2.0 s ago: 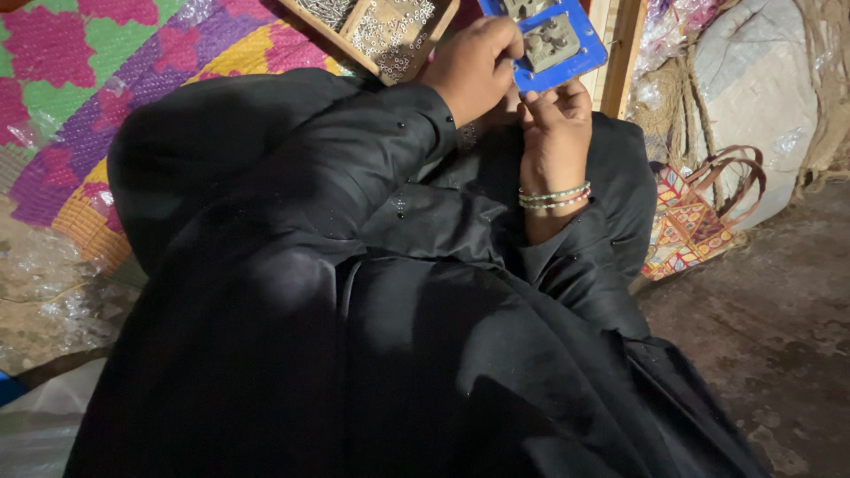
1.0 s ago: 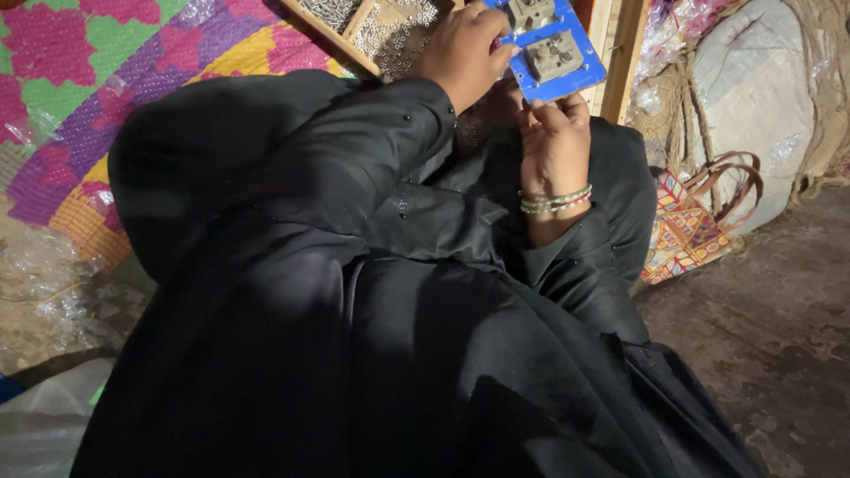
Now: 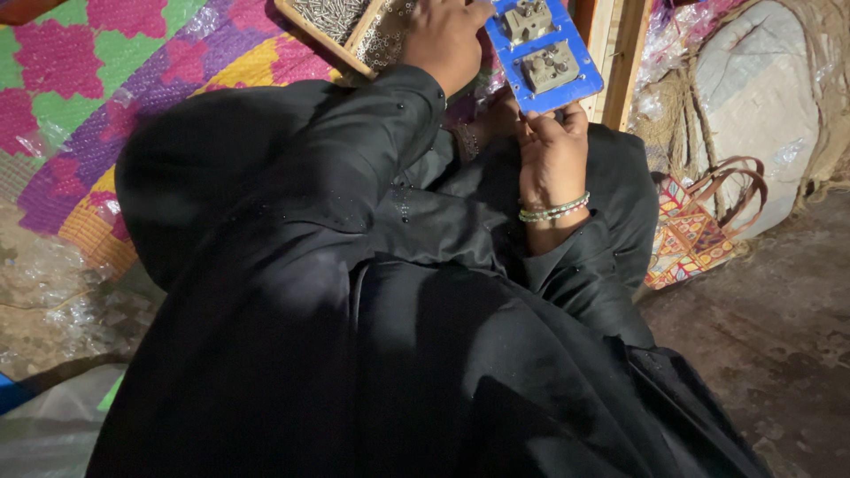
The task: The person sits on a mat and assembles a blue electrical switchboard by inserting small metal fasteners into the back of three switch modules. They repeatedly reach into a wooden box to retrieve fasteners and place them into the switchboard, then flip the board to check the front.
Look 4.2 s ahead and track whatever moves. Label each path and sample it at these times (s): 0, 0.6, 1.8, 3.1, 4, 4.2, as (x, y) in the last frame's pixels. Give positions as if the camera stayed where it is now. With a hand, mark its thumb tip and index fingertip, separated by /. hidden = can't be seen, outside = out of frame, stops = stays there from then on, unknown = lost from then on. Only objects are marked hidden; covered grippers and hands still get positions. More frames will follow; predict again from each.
blue electrical switchboard: (539, 46) (528, 26) outside outside (535, 15) (566, 27)
left hand: (466, 31)/(487, 9) (487, 22)/(475, 32) outside outside outside outside
right hand: (535, 114)/(552, 95) (535, 116)/(545, 92) (520, 120)/(528, 93) (501, 77)/(560, 7) (513, 74)/outside (540, 61)/outside

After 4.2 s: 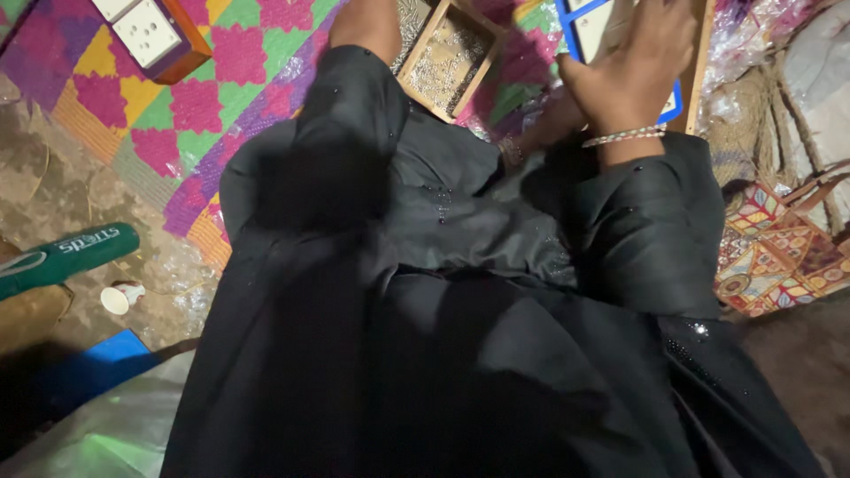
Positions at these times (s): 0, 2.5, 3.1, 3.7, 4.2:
blue electrical switchboard: (598, 27) (521, 14) (508, 10) (506, 8) (491, 25)
left hand: (383, 19)/(385, 11) outside (400, 28)/(396, 28) outside outside
right hand: (577, 64)/outside (533, 93)/(554, 22) (535, 92)/(555, 30) (536, 96)/(548, 28) (524, 106)/(531, 40)

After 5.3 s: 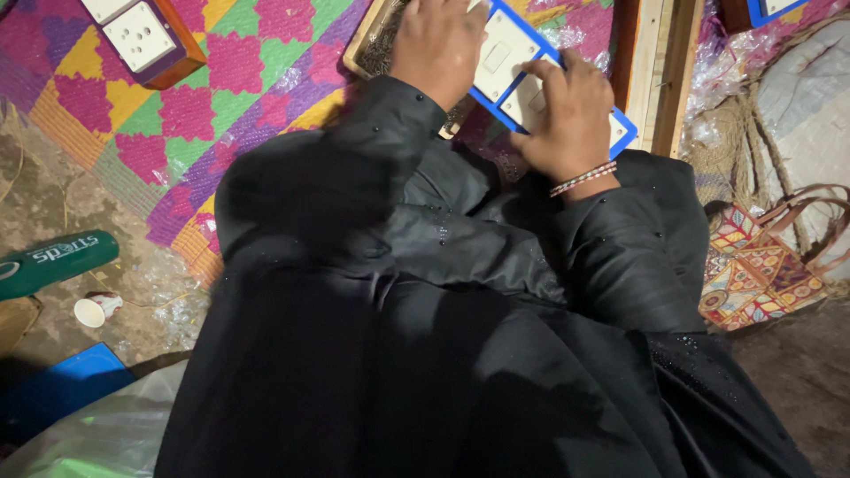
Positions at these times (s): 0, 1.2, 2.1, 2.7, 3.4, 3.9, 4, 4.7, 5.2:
blue electrical switchboard: (497, 56) (531, 53) (580, 103) (626, 96) (561, 103) (548, 103) stops
left hand: (483, 32)/(478, 12) (513, 50)/(507, 54) (443, 61)/(443, 56) (456, 84)/(454, 85) (496, 55)/(493, 52) (540, 53)/(534, 55) (539, 53)/(534, 54) (531, 52)/(523, 52) (537, 56)/(530, 57)
right hand: (518, 133)/(529, 67) (481, 91)/(580, 1) (607, 52)/(596, 34) (708, 28)/(669, 26) (609, 80)/(541, 73) (596, 86)/(533, 81) (594, 88)/(531, 79) (600, 86)/(539, 74) (602, 88)/(531, 88)

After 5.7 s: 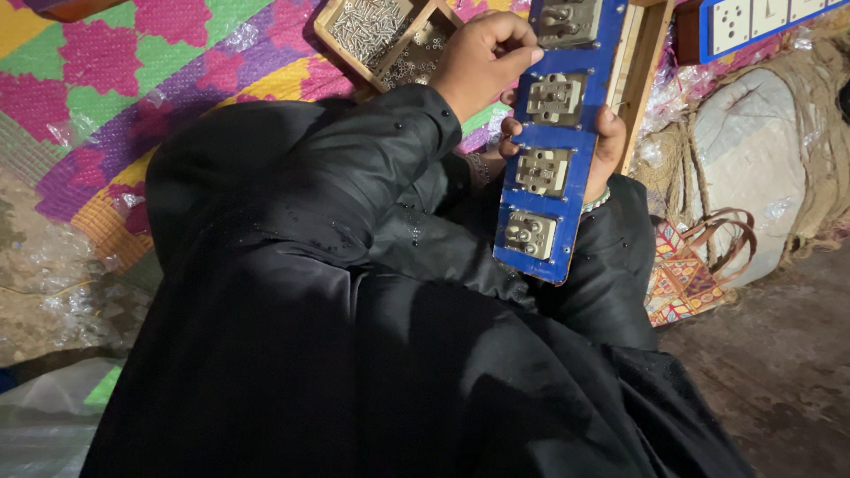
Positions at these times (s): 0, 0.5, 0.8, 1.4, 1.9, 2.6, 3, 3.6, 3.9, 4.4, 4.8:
left hand: (535, 56)/(528, 55) (534, 55)/(529, 44) (528, 52)/(524, 36) (531, 51)/(523, 37) (529, 51)/(520, 35) (443, 70)/(438, 65) (440, 84)/(437, 80) (440, 81)/(447, 80) (435, 83)/(439, 80) (436, 74)/(435, 70) (521, 51)/(516, 44)
right hand: (610, 107)/(539, 86) (609, 110)/(542, 86) (609, 106)/(538, 85) (609, 106)/(540, 82) (603, 105)/(537, 79) (603, 100)/(536, 70) (617, 102)/(534, 69) (627, 99)/(537, 70) (627, 97)/(537, 72) (625, 95)/(533, 73) (625, 94)/(536, 85)

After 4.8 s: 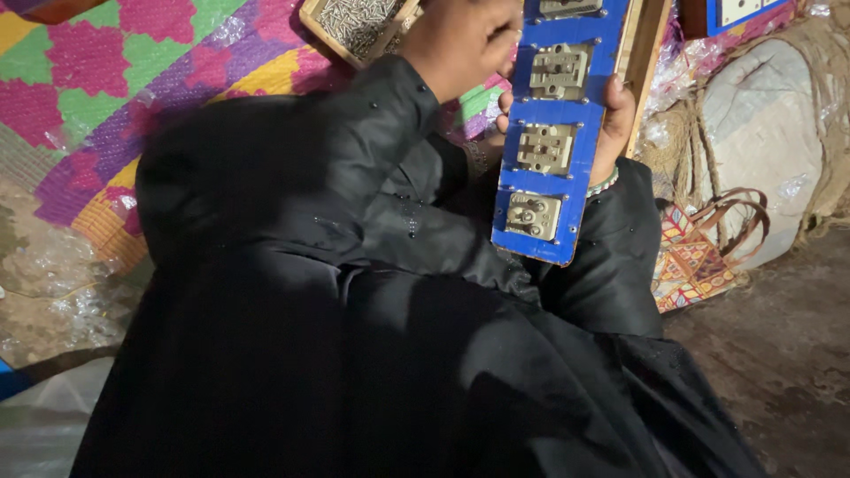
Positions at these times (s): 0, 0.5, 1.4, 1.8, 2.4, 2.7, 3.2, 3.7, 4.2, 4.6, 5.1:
left hand: (514, 35)/(509, 28) (525, 46)/(519, 37) (524, 60)/(532, 47) (532, 47)/(526, 42) (535, 55)/(531, 47) (537, 49)/(529, 46) (541, 52)/(536, 44) (540, 51)/(535, 42) (543, 48)/(538, 49) (544, 44)/(544, 40) (541, 38)/(541, 41)
right hand: (623, 76)/(530, 71) (621, 78)/(533, 74) (632, 83)/(541, 75) (625, 83)/(537, 70) (630, 82)/(544, 74) (631, 87)/(546, 78) (642, 93)/(552, 79) stops

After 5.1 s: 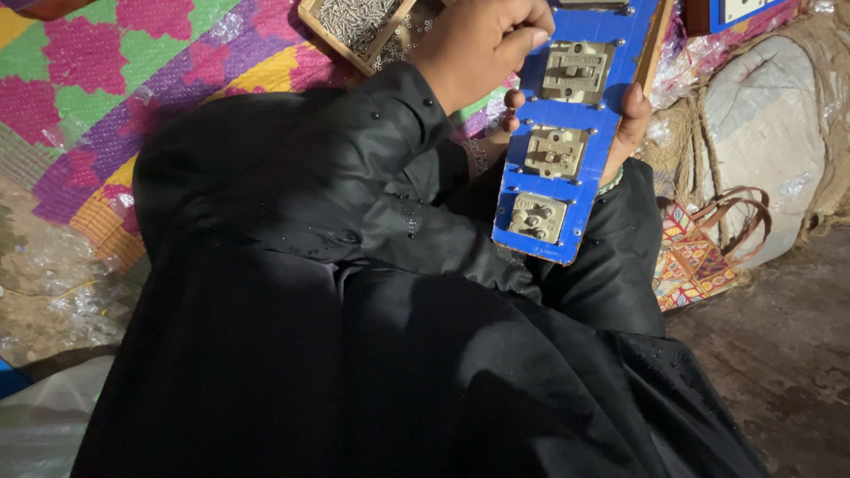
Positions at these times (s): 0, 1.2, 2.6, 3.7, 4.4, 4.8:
left hand: (545, 34)/(545, 36) (542, 42)/(546, 42) (535, 34)/(539, 13) (540, 46)/(531, 36) (528, 40)/(541, 20) (517, 40)/(532, 27)

